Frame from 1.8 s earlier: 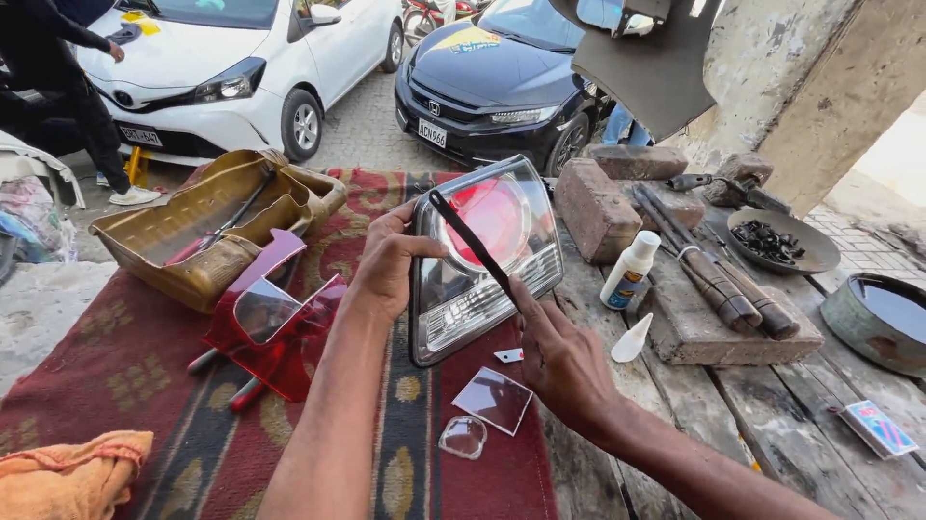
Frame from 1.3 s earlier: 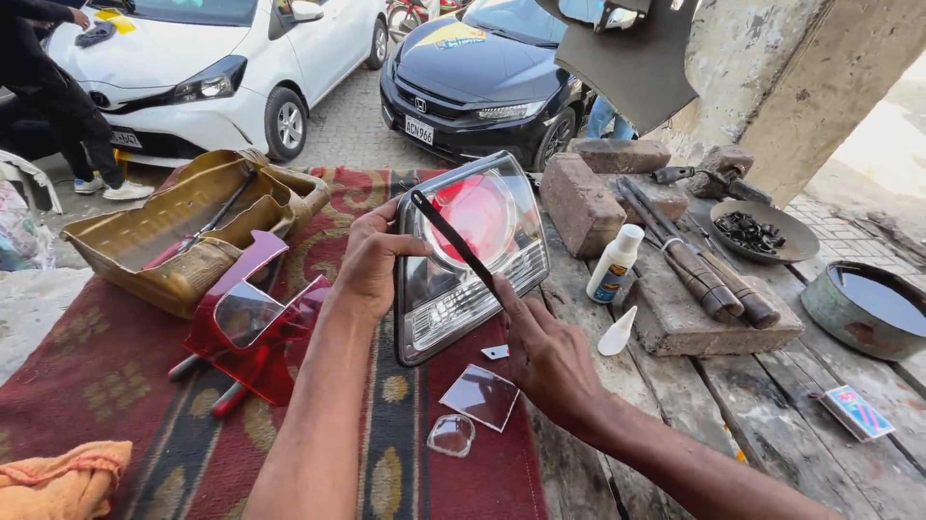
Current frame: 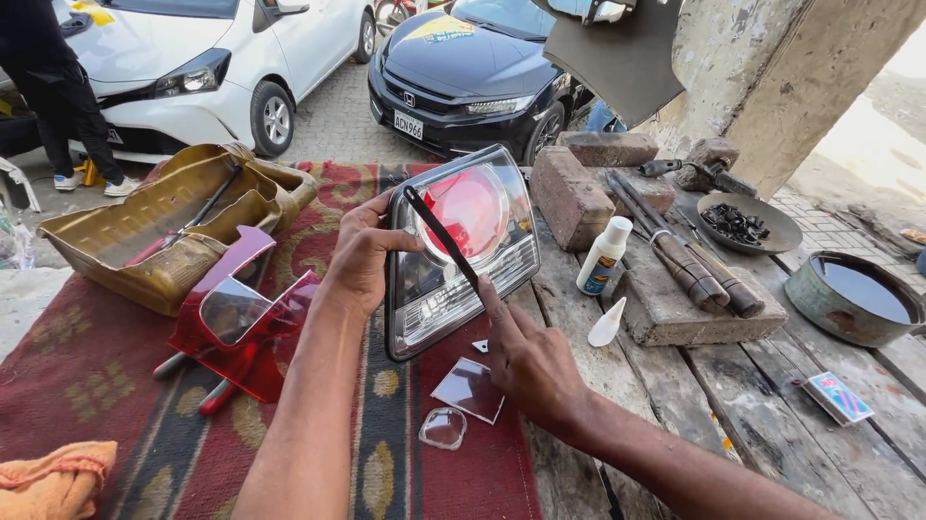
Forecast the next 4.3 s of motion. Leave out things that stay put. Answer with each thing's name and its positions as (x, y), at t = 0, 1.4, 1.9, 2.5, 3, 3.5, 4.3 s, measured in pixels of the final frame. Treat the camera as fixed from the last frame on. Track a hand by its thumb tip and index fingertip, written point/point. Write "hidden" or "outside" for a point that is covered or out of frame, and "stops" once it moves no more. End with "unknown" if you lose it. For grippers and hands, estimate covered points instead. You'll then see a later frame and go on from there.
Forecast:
right hand: (496, 329)/(488, 278) (503, 329)/(495, 278) (505, 331)/(496, 280) (509, 338)/(496, 283) (515, 341)/(496, 286) (513, 334)/(497, 280) (512, 331)/(481, 278)

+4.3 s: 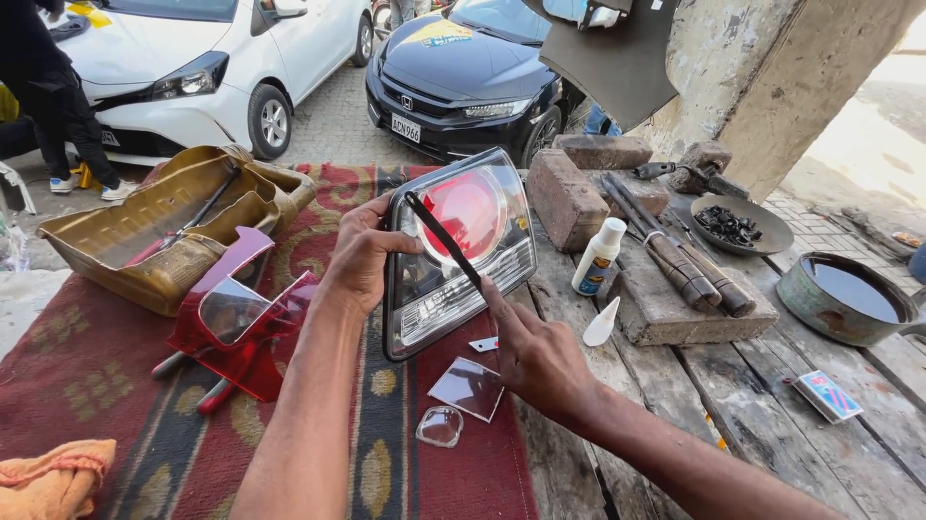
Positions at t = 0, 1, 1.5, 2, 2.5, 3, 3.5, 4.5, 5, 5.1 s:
black hacksaw blade: (463, 263) (466, 269) (472, 275) (665, 176) (645, 217) (668, 220) stops
left hand: (437, 253)/(427, 190) (434, 252)/(423, 192) (432, 255)/(422, 192) (439, 266)/(430, 196) (433, 264)/(425, 198) (439, 263)/(431, 196) (423, 217)/(415, 183) (440, 183)/(420, 151) (419, 148)/(427, 158) (418, 149)/(423, 161)
right hand: (510, 331)/(479, 279) (514, 336)/(482, 286) (517, 339)/(487, 292) (658, 197)/(652, 171) (642, 225)/(652, 228) (490, 153)/(486, 137) (416, 206)/(426, 166) stops

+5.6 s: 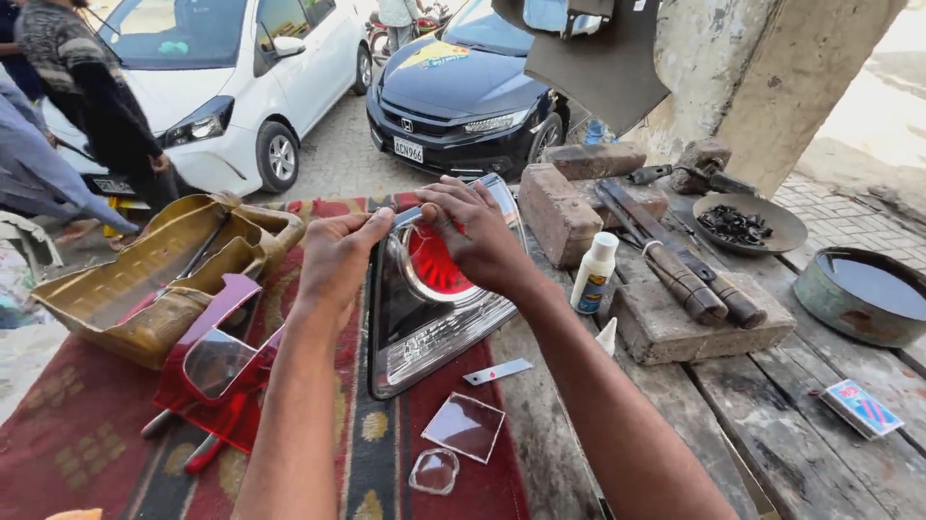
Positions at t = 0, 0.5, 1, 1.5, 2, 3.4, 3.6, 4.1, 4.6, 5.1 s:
left hand: (388, 208)/(396, 213) (396, 213)/(401, 217) (404, 216)/(405, 216) (404, 214)/(403, 215) (407, 217)/(409, 220) (415, 245)/(397, 208) (419, 250)/(399, 212) (419, 244)/(401, 206) stops
right hand: (422, 210)/(413, 193) (421, 218)/(414, 194) (424, 217)/(415, 194) (423, 216)/(415, 194) (423, 219)/(415, 195) (424, 234)/(428, 192) stops

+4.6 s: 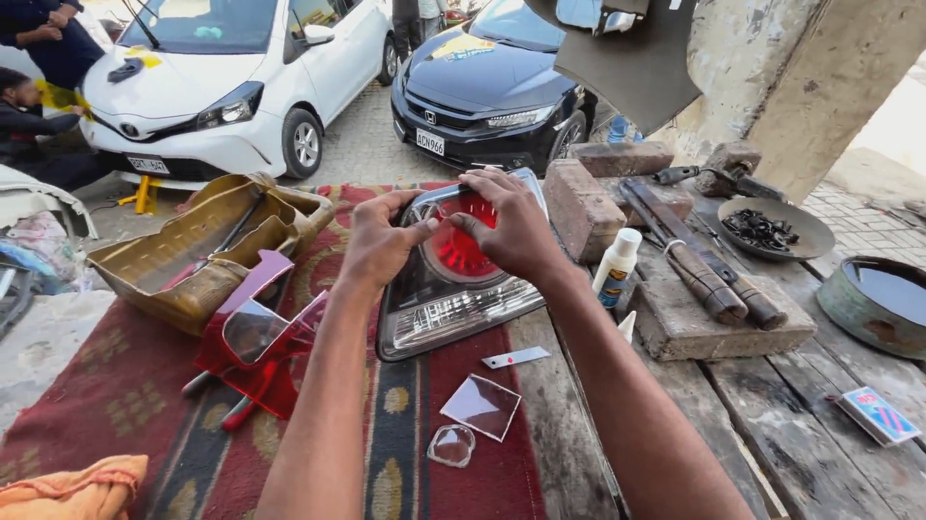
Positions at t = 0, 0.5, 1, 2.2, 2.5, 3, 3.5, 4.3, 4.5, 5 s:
black hacksaw blade: (680, 230) (680, 230) (680, 230) (682, 228) (682, 226) (621, 136) (542, 160) (528, 165) stops
left hand: (447, 227)/(430, 192) (443, 225)/(429, 201) (448, 232)/(432, 205) (446, 226)/(435, 209) (448, 226)/(437, 209) (449, 229)/(438, 204) (446, 247)/(439, 206) stops
right hand: (453, 220)/(458, 178) (454, 223)/(459, 178) (459, 228)/(464, 181) (670, 215)/(683, 227) (670, 226)/(680, 229) (607, 163)/(627, 114) (561, 164)/(538, 157) (539, 163)/(511, 162) stops

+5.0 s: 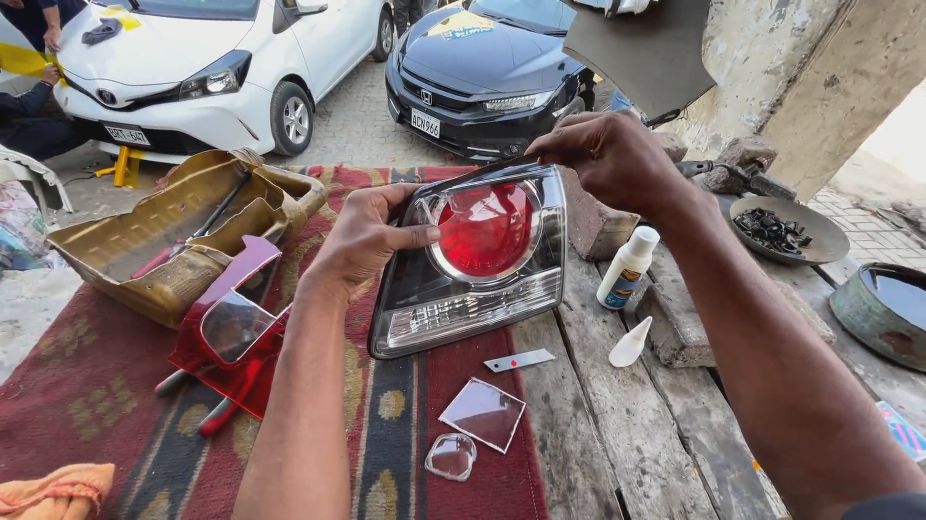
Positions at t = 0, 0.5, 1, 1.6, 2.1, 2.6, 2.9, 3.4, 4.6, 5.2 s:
right hand: (549, 150)/(519, 146) (544, 150)/(520, 147) (544, 151)/(519, 148) (546, 151)/(517, 153) (546, 148)/(518, 154) (548, 151)/(518, 157) (549, 150)/(520, 158) (550, 150)/(525, 161) (562, 149)/(543, 165) (569, 147)/(551, 166)

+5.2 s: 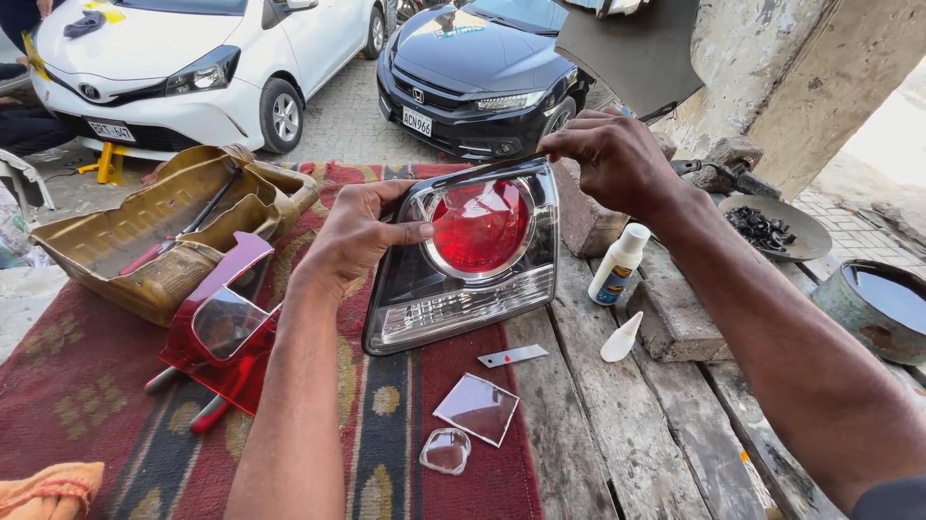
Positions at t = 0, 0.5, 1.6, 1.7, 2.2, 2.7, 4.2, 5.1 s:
black hacksaw blade: (547, 149) (549, 150) (693, 224) stops
left hand: (438, 233)/(429, 187) (439, 234)/(430, 190) (439, 238)/(432, 192) (441, 239)/(435, 192) (442, 237)/(434, 190) (444, 238)/(435, 190) (434, 199)/(427, 180) (414, 185)/(417, 179)
right hand: (563, 144)/(545, 162) (566, 144)/(552, 162) (689, 215)/(690, 215) (685, 212)/(687, 216) (668, 176)/(662, 182) (467, 177)/(463, 158) (460, 183)/(452, 169) (463, 182)/(453, 170)

